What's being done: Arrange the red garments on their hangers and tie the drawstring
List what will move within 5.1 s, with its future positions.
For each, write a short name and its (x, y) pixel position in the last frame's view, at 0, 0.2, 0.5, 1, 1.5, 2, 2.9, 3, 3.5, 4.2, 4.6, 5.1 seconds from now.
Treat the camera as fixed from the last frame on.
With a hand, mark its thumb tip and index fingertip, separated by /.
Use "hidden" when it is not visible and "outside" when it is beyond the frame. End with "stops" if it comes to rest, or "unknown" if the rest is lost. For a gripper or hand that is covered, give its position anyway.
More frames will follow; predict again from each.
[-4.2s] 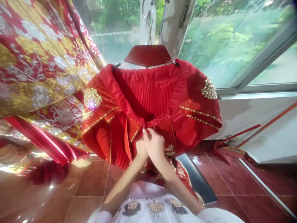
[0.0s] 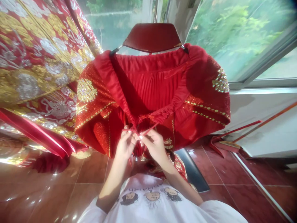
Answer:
left hand: (132, 130)/(129, 131) (110, 128)/(115, 131) (102, 129)/(104, 131) (148, 129)/(144, 136) (86, 89)/(85, 102) (146, 108)/(142, 102) (150, 105)/(150, 100) (152, 104)/(152, 103) (129, 88)/(115, 104) (119, 75)/(123, 78) (161, 90)/(154, 91) (152, 96)/(154, 96)
right hand: (140, 136)/(141, 137) (143, 136)/(145, 137) (147, 135)/(149, 135) (148, 134)/(148, 127) (195, 101)/(193, 104) (162, 98)/(156, 95) (158, 105)/(156, 106) (161, 104)/(158, 108) (189, 93)/(194, 105) (158, 108)/(151, 108) (157, 85)/(146, 81) (157, 90)/(153, 98)

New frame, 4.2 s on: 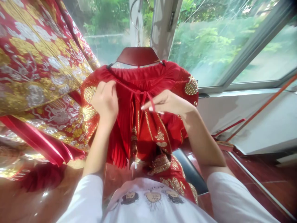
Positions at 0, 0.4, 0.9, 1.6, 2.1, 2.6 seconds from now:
left hand: (115, 84)/(118, 86) (148, 93)/(144, 95) (143, 99)/(144, 99) (136, 96)/(133, 96) (134, 96)/(130, 98) (131, 99)/(129, 100)
right hand: (147, 108)/(142, 108) (146, 90)/(137, 88) (146, 94)/(144, 101) (150, 95)/(147, 96) (156, 92)/(163, 102) (158, 89)/(171, 99)

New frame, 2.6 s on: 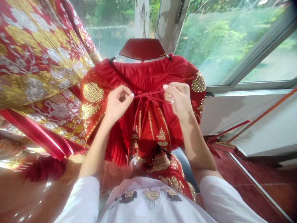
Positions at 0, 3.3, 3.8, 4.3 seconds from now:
red pleated skirt with drawstring: (143, 107) (135, 98) stops
left hand: (133, 96)/(131, 97) (169, 158)/(163, 128) unknown

